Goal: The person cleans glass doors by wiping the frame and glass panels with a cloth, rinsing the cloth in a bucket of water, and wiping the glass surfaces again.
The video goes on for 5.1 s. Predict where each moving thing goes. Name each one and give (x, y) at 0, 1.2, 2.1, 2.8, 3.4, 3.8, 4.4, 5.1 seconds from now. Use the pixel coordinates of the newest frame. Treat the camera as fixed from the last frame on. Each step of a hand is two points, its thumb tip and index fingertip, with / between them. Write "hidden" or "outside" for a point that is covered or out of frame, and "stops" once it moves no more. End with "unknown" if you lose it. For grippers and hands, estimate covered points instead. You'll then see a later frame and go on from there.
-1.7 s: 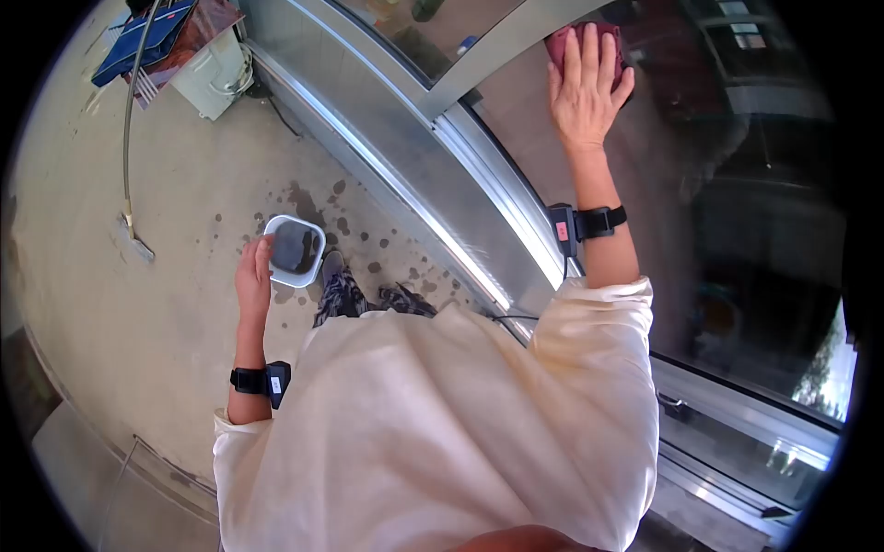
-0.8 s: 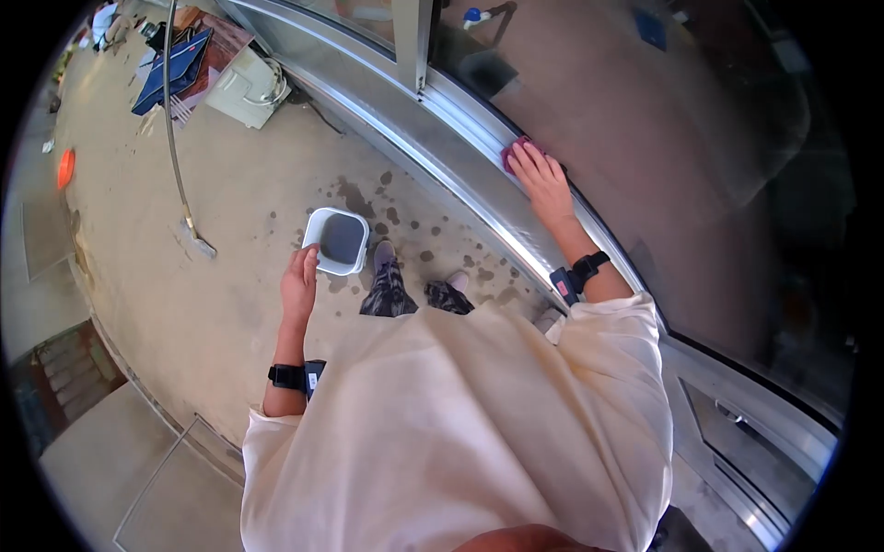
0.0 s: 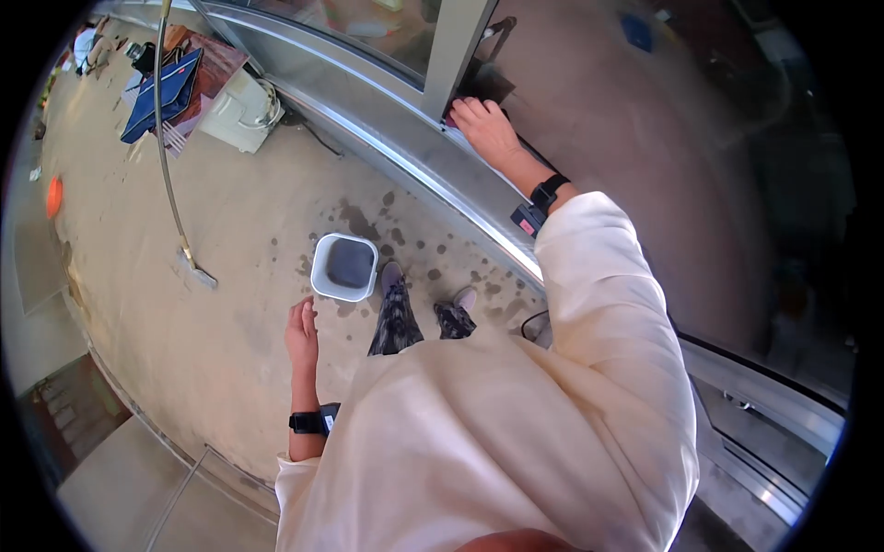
maroon and black cloth: (453, 117) (597, 239) (663, 333) (555, 199) (462, 206) (435, 198) (476, 125) (649, 314)
left hand: (305, 305)/(311, 299) (415, 265)/(411, 262) (485, 259)/(478, 256) (337, 253)/(340, 253) (444, 202)/(451, 203) (429, 199)/(428, 189) (337, 230)/(338, 210) (487, 250)/(485, 235)
right hand: (466, 124)/(457, 111) (602, 258)/(597, 241) (667, 332)/(662, 330) (588, 203)/(584, 191) (500, 190)/(463, 186) (449, 202)/(468, 185) (491, 131)/(492, 119) (657, 320)/(659, 314)

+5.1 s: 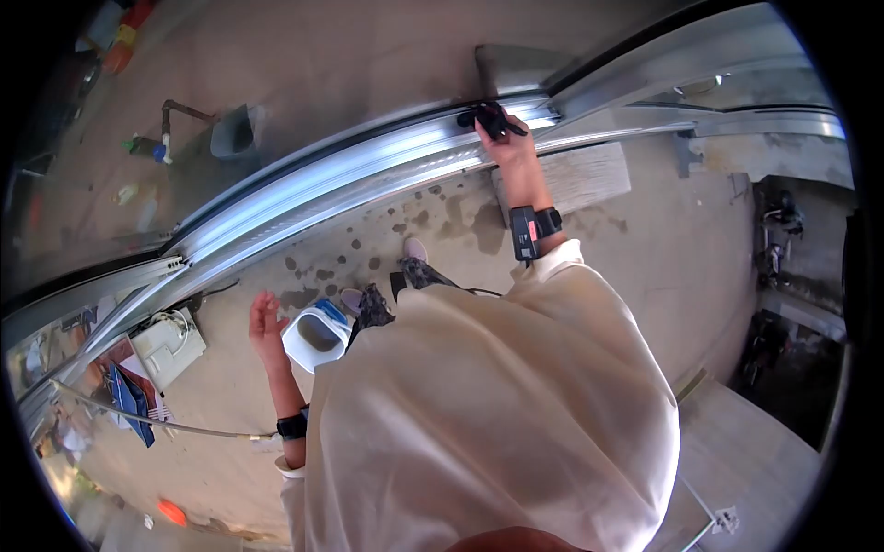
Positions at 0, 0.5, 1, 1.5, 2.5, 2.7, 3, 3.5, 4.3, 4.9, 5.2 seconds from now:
maroon and black cloth: (489, 120) (518, 122) (515, 119) (531, 120) (440, 155) (436, 202) (446, 196) (472, 128) (275, 212) (240, 320) (230, 324)
left hand: (268, 305)/(263, 292) (283, 292)/(278, 279) (278, 289)/(272, 276) (280, 298)/(273, 287) (245, 268)/(241, 252) (363, 229)/(358, 203) (449, 196)/(444, 186) (335, 246)/(328, 227) (262, 277)/(256, 262) (234, 332)/(235, 323) (215, 353)/(212, 336)
right hand: (504, 114)/(499, 106) (524, 112)/(526, 106) (517, 107)/(524, 103) (532, 106)/(533, 98) (453, 142)/(444, 138) (456, 174)/(432, 178) (481, 181)/(477, 164) (476, 135)/(487, 118) (276, 213)/(291, 198) (252, 299)/(246, 288) (248, 297)/(242, 293)

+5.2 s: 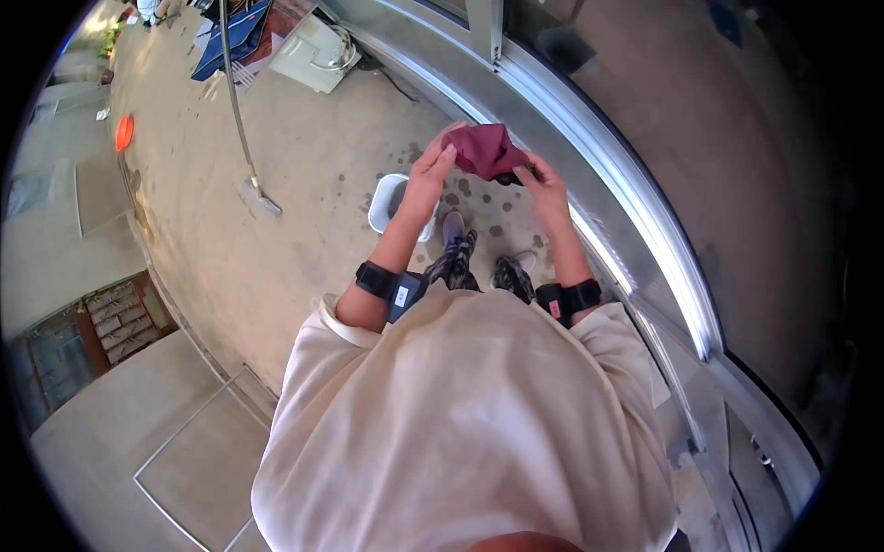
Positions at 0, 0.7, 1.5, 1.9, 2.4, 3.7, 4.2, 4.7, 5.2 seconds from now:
maroon and black cloth: (485, 152) (510, 155) (498, 131) (527, 77) (634, 202) (691, 298) (700, 340) (698, 339) (663, 261)
left hand: (453, 147)/(466, 134) (472, 148)/(486, 139) (481, 154)/(474, 126) (513, 90)/(531, 65) (626, 211)/(641, 198) (679, 306)/(688, 302) (691, 344)/(704, 346) (695, 347)/(702, 346) (663, 264)/(674, 266)
right hand: (518, 165)/(514, 154) (482, 187)/(482, 172) (503, 122)/(507, 119) (537, 78)/(533, 79) (641, 216)/(638, 211) (680, 314)/(689, 307) (697, 353)/(696, 352) (695, 350)/(694, 344) (667, 273)/(660, 271)

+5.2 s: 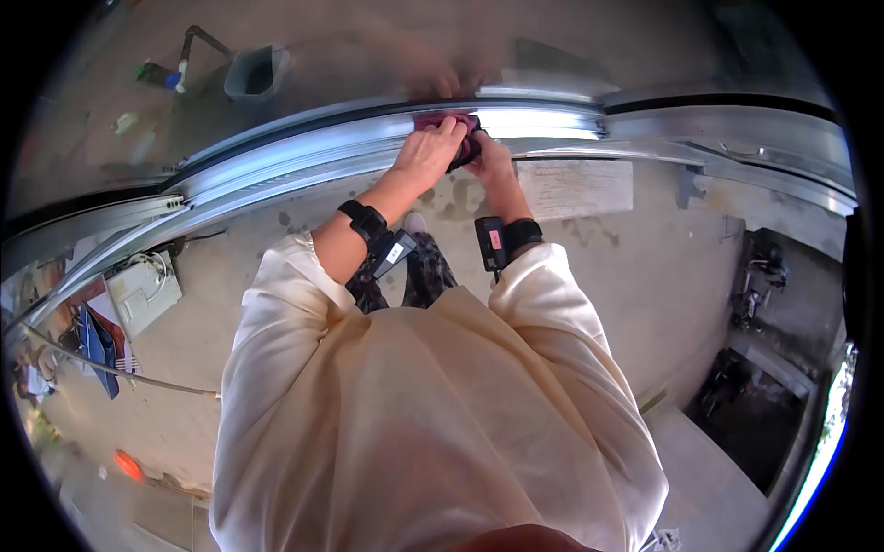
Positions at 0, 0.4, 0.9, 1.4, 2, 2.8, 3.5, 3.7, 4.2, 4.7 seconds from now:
maroon and black cloth: (453, 132) (320, 153) (247, 254) (238, 240) (214, 227) (203, 225) (205, 223) (214, 220) (368, 177) (557, 155)
left hand: (446, 143)/(457, 131) (305, 172)/(312, 155) (239, 280)/(231, 258) (220, 246)/(226, 244) (204, 225)/(202, 223) (180, 220)/(185, 218) (190, 218)/(190, 219) (198, 211)/(197, 213) (352, 167)/(347, 167) (563, 152)/(554, 146)
right hand: (474, 131)/(469, 135) (343, 150)/(340, 156) (258, 240)/(252, 229) (239, 221)/(242, 211) (199, 203)/(208, 203) (211, 213)/(212, 199) (215, 223)/(199, 200) (224, 217)/(205, 195) (387, 179)/(363, 144) (572, 165)/(573, 133)

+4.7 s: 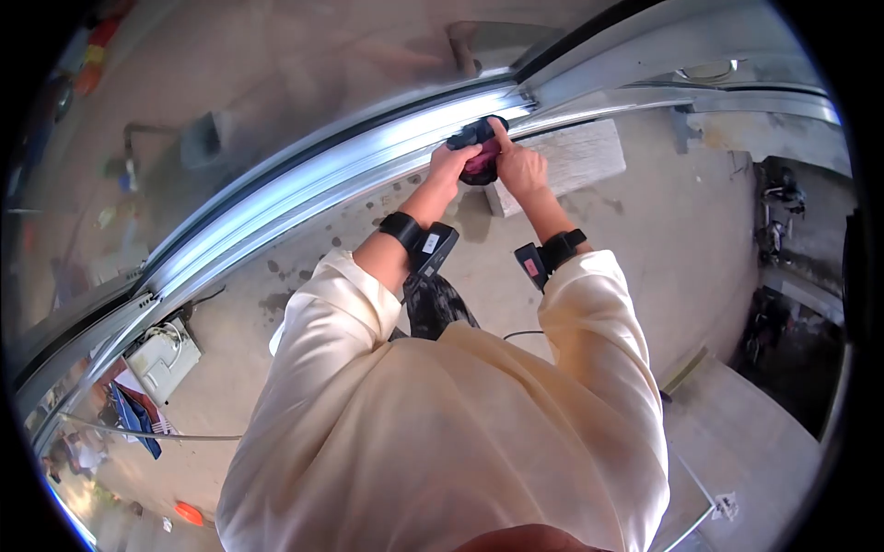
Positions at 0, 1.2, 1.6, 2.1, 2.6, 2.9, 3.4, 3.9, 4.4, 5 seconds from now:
maroon and black cloth: (479, 150) (361, 225) (512, 166) hidden hidden (617, 25) outside (478, 90) hidden hidden
left hand: (481, 146)/(474, 140) (358, 228)/(351, 209) (368, 353)/(344, 298) (301, 302)/(283, 281) (309, 319)/(294, 297) (301, 358)/(289, 338) (301, 373)/(288, 358) (297, 370)/(283, 353) (316, 309)/(306, 288) (334, 304)/(323, 281)
right hand: (502, 156)/(491, 118) (390, 222)/(371, 203) (513, 173)/(557, 108) unknown

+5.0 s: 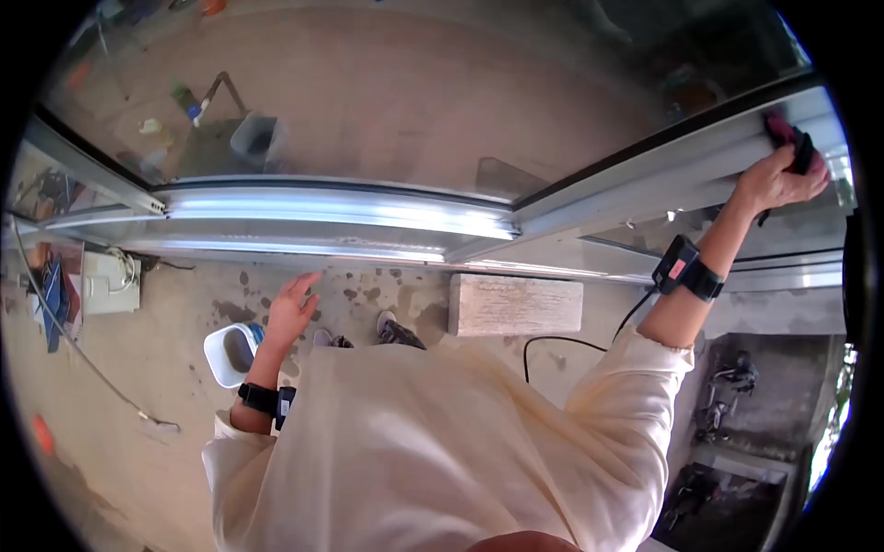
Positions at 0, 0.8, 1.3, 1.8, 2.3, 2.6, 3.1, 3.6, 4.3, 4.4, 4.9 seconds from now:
maroon and black cloth: (796, 149) (239, 312) (236, 352) (223, 383) (217, 372) (216, 371) (219, 364) stops
left hand: (315, 299)/(317, 277) (227, 331)/(213, 312) (221, 365)/(221, 362) (219, 393)/(218, 391) (216, 398)/(219, 395) (224, 377)/(234, 379) (226, 369)/(222, 366) (227, 381)/(226, 376) (213, 377)/(216, 373) (216, 372)/(218, 370) (215, 385)/(217, 382)
right hand: (789, 141)/(814, 154) (244, 283)/(234, 291) (236, 326)/(237, 332) (210, 368)/(223, 370) (218, 367)/(224, 365) (213, 365)/(216, 364) (211, 359)/(216, 362) (220, 367)/(223, 365) (221, 367)/(224, 363) (222, 369)/(224, 365) (229, 337)/(234, 335)

